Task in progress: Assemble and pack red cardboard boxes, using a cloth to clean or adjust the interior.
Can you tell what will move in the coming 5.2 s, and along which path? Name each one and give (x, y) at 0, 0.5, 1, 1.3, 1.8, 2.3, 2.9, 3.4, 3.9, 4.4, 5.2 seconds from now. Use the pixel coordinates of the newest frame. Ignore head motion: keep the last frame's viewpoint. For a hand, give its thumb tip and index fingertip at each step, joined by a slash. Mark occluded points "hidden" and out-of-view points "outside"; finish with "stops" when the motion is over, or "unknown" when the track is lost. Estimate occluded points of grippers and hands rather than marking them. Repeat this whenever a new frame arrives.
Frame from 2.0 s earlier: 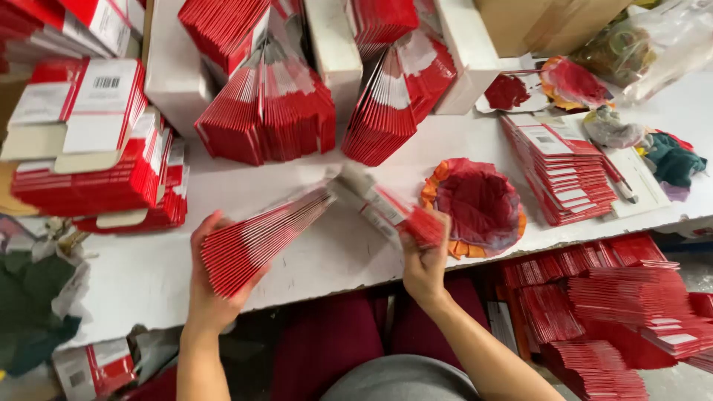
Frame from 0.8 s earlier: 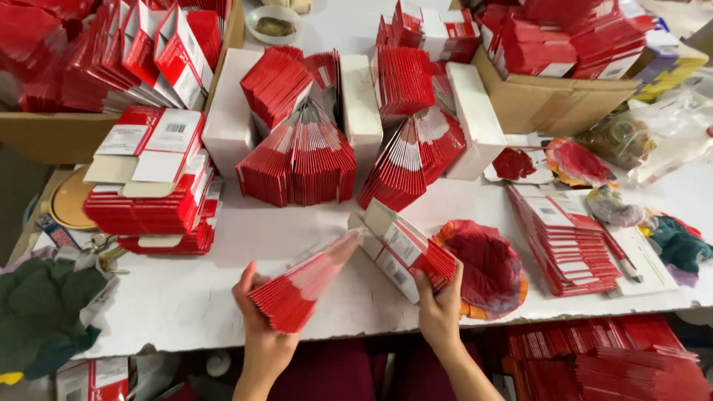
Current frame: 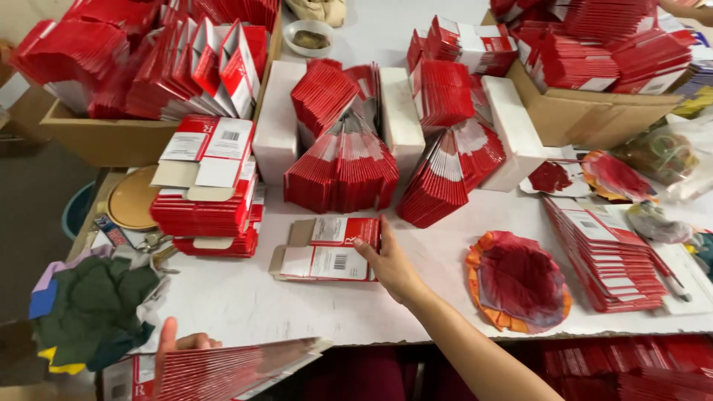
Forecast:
fanned bundle of flat red boxes: (234, 370) (355, 326) (394, 305) (388, 317) (351, 333) (351, 330) (361, 324) (354, 334) (354, 333) (355, 329) (363, 339)
small stack of flat red boxes: (331, 250) (315, 247) stops
dark green patchwork cloth: (95, 310) (95, 310) (95, 310) (95, 310) (113, 297) (221, 298) (294, 375) (150, 370) (130, 368) (138, 388) (138, 388)
bunch of keys with blue tag: (136, 239) (136, 239) (136, 239) (136, 239) (136, 239) (136, 239) (136, 239) (136, 239) (136, 239) (140, 248) (251, 288)
left hand: (168, 322)/(200, 351) (346, 364)/(300, 280) (397, 345)/(324, 270) (399, 344)/(350, 272) (128, 310)/(92, 297) (203, 300)/(192, 296) (291, 347)/(284, 332) (152, 391)/(116, 372) (159, 369)/(145, 370) (170, 257)/(149, 252) (247, 263)/(246, 243)
right hand: (359, 239)/(379, 216) (462, 298)/(402, 272) (459, 269)/(438, 260) (370, 379)/(375, 284) (342, 374)/(335, 284) (346, 374)/(341, 285) (349, 371)/(343, 284) (345, 373)/(338, 289) (349, 374)/(340, 288) (350, 372)/(345, 284) (352, 389)/(355, 298)

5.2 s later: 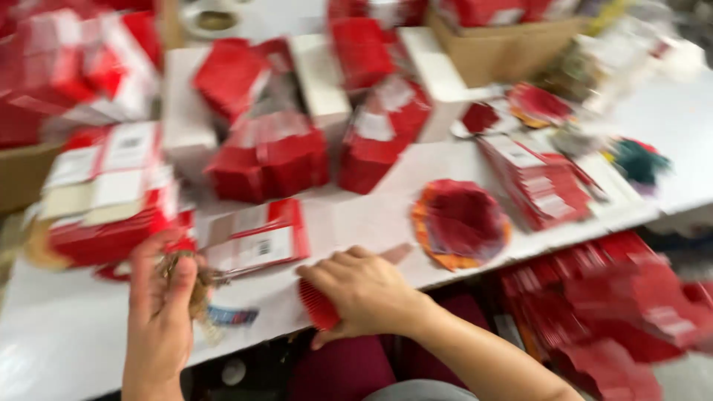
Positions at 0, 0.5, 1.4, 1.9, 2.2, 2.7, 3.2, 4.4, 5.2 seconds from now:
fanned bundle of flat red boxes: (321, 303) (320, 305) (318, 284) (317, 276) (347, 268) (362, 279) (272, 319) hidden (292, 314)
bunch of keys with blue tag: (192, 284) (272, 235) (304, 246) (497, 153) (711, 175) hidden hidden hidden hidden
left hand: (179, 260)/(173, 240) (267, 236)/(264, 225) unknown
right hand: (319, 352)/(304, 267) (320, 319)/(318, 280) (332, 311)/(318, 262) (506, 173)/(502, 167) (700, 170)/(693, 164) (620, 153)/(618, 139) (209, 377)/(119, 361) outside (302, 266)/(303, 225)

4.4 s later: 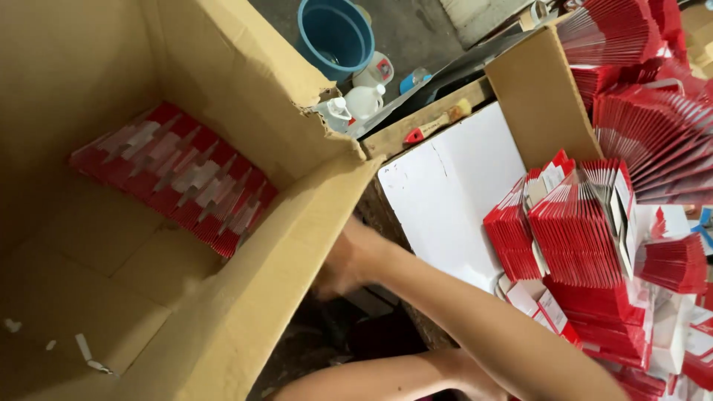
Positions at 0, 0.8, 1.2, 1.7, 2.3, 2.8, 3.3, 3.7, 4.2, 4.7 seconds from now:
fanned bundle of flat red boxes: hidden outside outside outside outside (523, 340) (463, 270) (504, 282) (503, 244) (489, 257)
tall stack of flat red boxes: (563, 223) (563, 223) (563, 223) (563, 223) (565, 223) (548, 212) (509, 165) (510, 161) (503, 142) (491, 151)
left hand: outside/(540, 382) outside outside outside outside (499, 367)/(509, 295) (449, 298)/(450, 267) (488, 306)/(488, 245) (488, 263)/(494, 202) (474, 280)/(481, 221)
right hand: (322, 287)/(309, 264) outside outside (692, 329)/(589, 298) (653, 240)/(591, 221) (624, 225)/(576, 213) (614, 177)/(545, 168) (613, 175)/(557, 173) (603, 163)/(563, 175) (694, 205)/(611, 193)

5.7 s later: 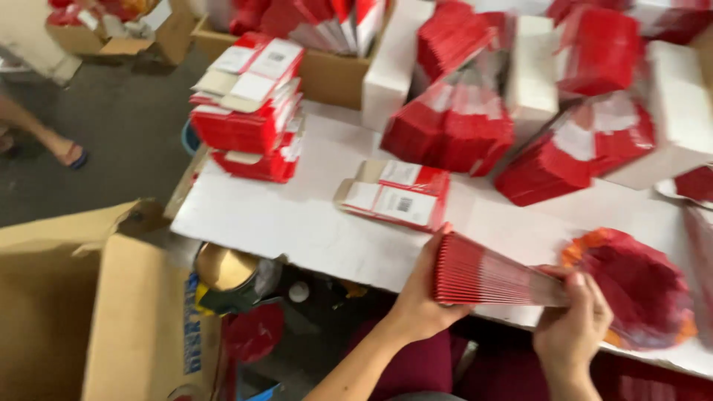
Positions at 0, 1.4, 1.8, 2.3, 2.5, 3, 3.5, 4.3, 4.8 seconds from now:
fanned bundle of flat red boxes: (492, 276) (514, 341) (512, 335) (515, 368) (512, 362) (509, 367) (512, 365) (513, 368) (509, 344)
red-stained pink and orange cloth: (629, 287) (540, 282) (535, 268) (500, 285) (498, 291) (483, 291) (491, 290) (493, 290) (533, 277)
left hand: (482, 310)/(450, 227) (481, 335)/(538, 292) (478, 337)/(524, 312) (481, 337)/(532, 297) (488, 338)/(540, 304) (475, 331)/(518, 312) (478, 308)/(519, 301) (483, 332)/(517, 284) (474, 336)/(517, 313)
right hand: (580, 281)/(556, 276) (584, 294)/(560, 256) (531, 265)/(520, 252) (507, 275)/(495, 257) (490, 276)/(483, 265) (471, 267)/(467, 260) (483, 264)/(477, 258) (487, 267)/(484, 259) (531, 267)/(520, 268)

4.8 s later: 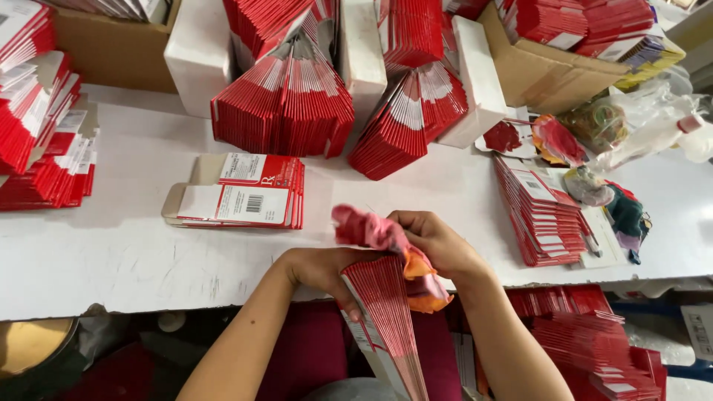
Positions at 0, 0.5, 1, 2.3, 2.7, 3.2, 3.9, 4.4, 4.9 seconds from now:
fanned bundle of flat red boxes: (384, 317) (420, 316) hidden (402, 248) (405, 252) (409, 257) (413, 289) (409, 332) (401, 338)
red-stained pink and orange cloth: (392, 251) (472, 240) (451, 265) (462, 294) (404, 273) (459, 254) (519, 265) (382, 270) (384, 278)
left hand: (352, 322)/(387, 285) (402, 338)/(414, 274) (421, 287)/(433, 241) (371, 257)/(381, 221) (398, 274)/(393, 233) (386, 270)/(393, 229) (396, 305)/(388, 242) (366, 318)/(389, 259) (364, 326)/(394, 256)
right hand: (390, 240)/(381, 243) (449, 247)/(436, 235) (471, 263)/(479, 246) (469, 280)/(468, 279) (414, 269)/(431, 266) (461, 241)/(470, 237) (530, 261)/(537, 251) (384, 252)/(379, 239) (378, 257)/(370, 245)

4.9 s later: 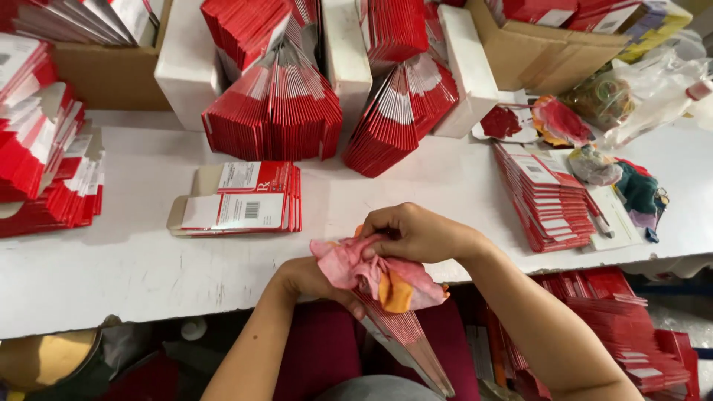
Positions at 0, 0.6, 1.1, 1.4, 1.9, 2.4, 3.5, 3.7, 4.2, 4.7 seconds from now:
fanned bundle of flat red boxes: (399, 332) (396, 321) (393, 308) (397, 307) (411, 286) (359, 303) (362, 292) (378, 281) (381, 245) (377, 256)
red-stained pink and orange cloth: (373, 273) (372, 253) (427, 234) (452, 225) (481, 228) (481, 228) (400, 249) (403, 254) (405, 265) (401, 259)
left hand: (361, 322)/(389, 251) (348, 310)/(371, 279) (364, 325)/(387, 259) (377, 333)/(392, 267) (401, 325)/(399, 223) (363, 332)/(334, 268) (349, 301)/(355, 255) (363, 287)/(373, 239) (361, 268)/(373, 232) (352, 270)/(373, 229)
right hand: (367, 253)/(360, 241) (358, 244)/(355, 233) (430, 214)/(407, 190) (498, 198)/(501, 177) (415, 315)/(457, 226) (475, 245)/(494, 193) (390, 267)/(394, 249) (392, 267)/(396, 251) (387, 279)/(390, 250) (387, 263)/(386, 237)

